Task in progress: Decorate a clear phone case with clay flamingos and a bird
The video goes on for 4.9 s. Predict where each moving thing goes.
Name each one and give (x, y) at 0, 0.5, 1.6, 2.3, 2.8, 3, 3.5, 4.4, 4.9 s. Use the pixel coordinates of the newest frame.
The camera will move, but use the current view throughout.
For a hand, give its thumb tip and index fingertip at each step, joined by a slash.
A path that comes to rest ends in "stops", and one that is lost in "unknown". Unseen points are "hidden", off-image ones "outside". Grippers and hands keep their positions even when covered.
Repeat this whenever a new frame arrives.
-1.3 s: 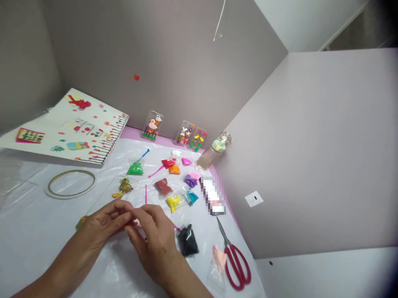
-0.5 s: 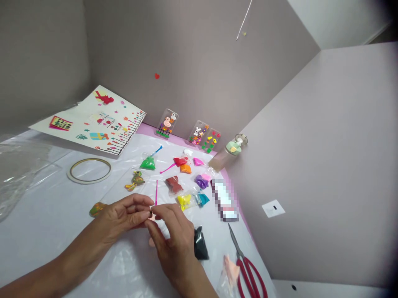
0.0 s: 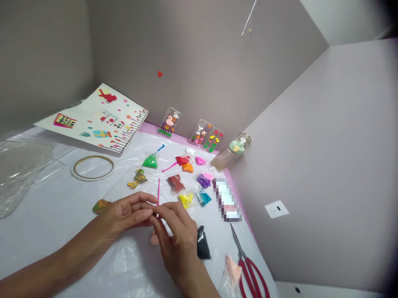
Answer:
bag of black clay: (203, 243) (203, 243) (203, 243) (203, 243) (203, 243) (203, 243) (195, 245) (172, 254) (167, 257)
left hand: (156, 207)/(158, 202) (157, 208)/(157, 206) (159, 207)/(159, 206) (158, 208)/(159, 206) (157, 208)/(159, 207) (156, 207)/(156, 204) (144, 193)/(138, 215) (162, 243)/(168, 249) (159, 247)/(160, 257)
right hand: (154, 215)/(148, 207) (156, 216)/(149, 207) (157, 217)/(148, 207) (155, 218)/(147, 208) (157, 217)/(149, 210) (167, 214)/(155, 204) (198, 230)/(192, 228) (178, 262)/(190, 234) (171, 265)/(185, 239)

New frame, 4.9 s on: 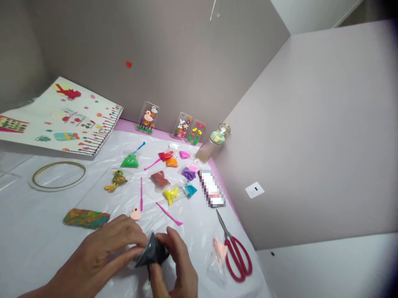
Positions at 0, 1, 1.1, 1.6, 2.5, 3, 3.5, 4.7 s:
peach clay bird piece with black eye: (139, 238) (139, 238) (139, 238) (139, 238) (132, 212) (129, 209) (131, 212) (132, 213)
bag of black clay: (152, 252) (153, 263) (177, 244) (195, 217) stops
left hand: (142, 245)/(144, 254) (144, 256)/(145, 249) (141, 248)/(145, 230) (131, 219)/(131, 210) (133, 217)/(137, 219) (133, 209)/(134, 217) (138, 210)/(135, 222) (136, 214)/(132, 229)
right hand: (158, 259)/(169, 233) (162, 270)/(169, 234) (179, 251)/(185, 224) (154, 247)/(150, 235) (137, 215)/(133, 213) (133, 214)/(131, 208) (140, 214)/(138, 210) (142, 213)/(137, 216)

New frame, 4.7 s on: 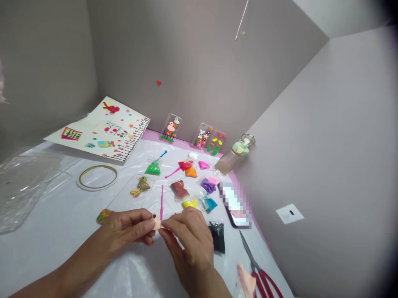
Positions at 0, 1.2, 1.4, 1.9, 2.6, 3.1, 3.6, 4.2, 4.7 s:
peach clay bird piece with black eye: (156, 222) (156, 224) (157, 225) (156, 227) (156, 228) (157, 228) (157, 228) (159, 229) (159, 231)
left hand: (159, 224)/(154, 239) (160, 225)/(153, 239) (159, 227)/(155, 237) (159, 231)/(152, 243) (160, 230)/(152, 245) (159, 229)/(152, 244) (158, 231)/(152, 241) (159, 234)/(159, 240) (158, 235)/(159, 241)
right hand: (166, 224)/(161, 226) (167, 225)/(162, 227) (166, 226)/(160, 231) (166, 229)/(162, 230) (166, 227)/(162, 231) (168, 228)/(161, 233) (170, 226)/(162, 231) (159, 236)/(160, 229) (159, 235)/(158, 234)

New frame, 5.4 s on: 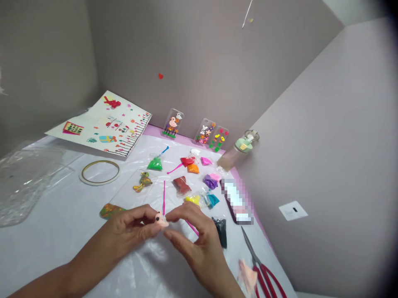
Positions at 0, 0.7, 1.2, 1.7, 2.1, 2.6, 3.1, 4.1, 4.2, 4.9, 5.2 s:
peach clay bird piece with black eye: (161, 220) (160, 222) (161, 223) (160, 223) (162, 221) (162, 221) (164, 225) (161, 244) stops
left hand: (164, 224)/(158, 233) (165, 228)/(160, 235) (165, 228)/(160, 236) (164, 224)/(158, 235) (164, 225)/(159, 232) (163, 224)/(157, 233) (166, 229)/(164, 233) (150, 219)/(153, 218) (150, 219)/(153, 219) (152, 218)/(154, 221) (158, 215)/(156, 207)
right hand: (164, 228)/(165, 224) (169, 223)/(165, 228) (169, 224)/(164, 228) (169, 223)/(165, 227) (168, 224)/(166, 223) (166, 227)/(166, 219) (164, 228)/(165, 214) (167, 233)/(161, 236) (169, 227)/(163, 231) (164, 224)/(161, 224) (167, 218)/(165, 216)

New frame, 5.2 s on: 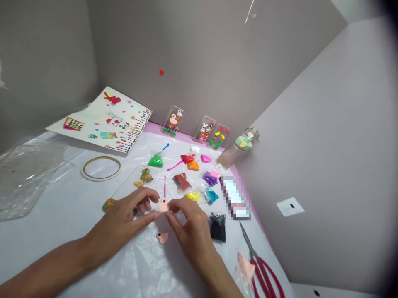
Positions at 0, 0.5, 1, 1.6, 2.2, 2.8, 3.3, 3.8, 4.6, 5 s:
peach clay bird piece with black eye: (164, 205) (161, 211) (160, 212) (159, 212) (159, 215) stops
left hand: (160, 210)/(158, 202) (163, 212)/(156, 221) (163, 217)/(156, 223) (164, 219)/(155, 225) (162, 221)/(156, 227) (163, 219)/(155, 228) (162, 219)/(157, 227) (165, 219)/(155, 227) (165, 227)/(161, 227) (166, 222)/(162, 222)
right hand: (168, 212)/(167, 211) (169, 214)/(166, 214) (169, 213)/(165, 217) (171, 213)/(166, 218) (170, 217)/(164, 222) (169, 216)/(164, 223) (170, 216)/(166, 224) (170, 217)/(165, 224) (162, 220)/(167, 218) (161, 221)/(165, 218)

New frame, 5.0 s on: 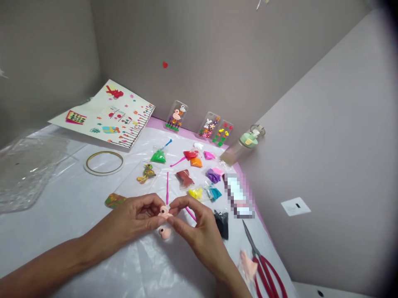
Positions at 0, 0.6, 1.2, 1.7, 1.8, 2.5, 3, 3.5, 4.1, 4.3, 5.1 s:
left hand: (169, 218)/(164, 219) (168, 218)/(165, 219) (166, 210)/(158, 217) (166, 216)/(156, 221) (167, 216)/(157, 220) (169, 218)/(161, 220) (168, 219)/(161, 220) (166, 217)/(161, 219) (166, 216)/(163, 219) (168, 217)/(163, 219) (171, 208)/(167, 216)
right hand: (164, 217)/(168, 214) (168, 213)/(170, 211) (171, 214)/(170, 215) (174, 213)/(168, 219) (174, 213)/(168, 216) (177, 212)/(170, 216) (176, 213)/(170, 217) (168, 225)/(167, 204) (167, 217)/(168, 201) (167, 217)/(168, 200) (162, 219)/(175, 207)

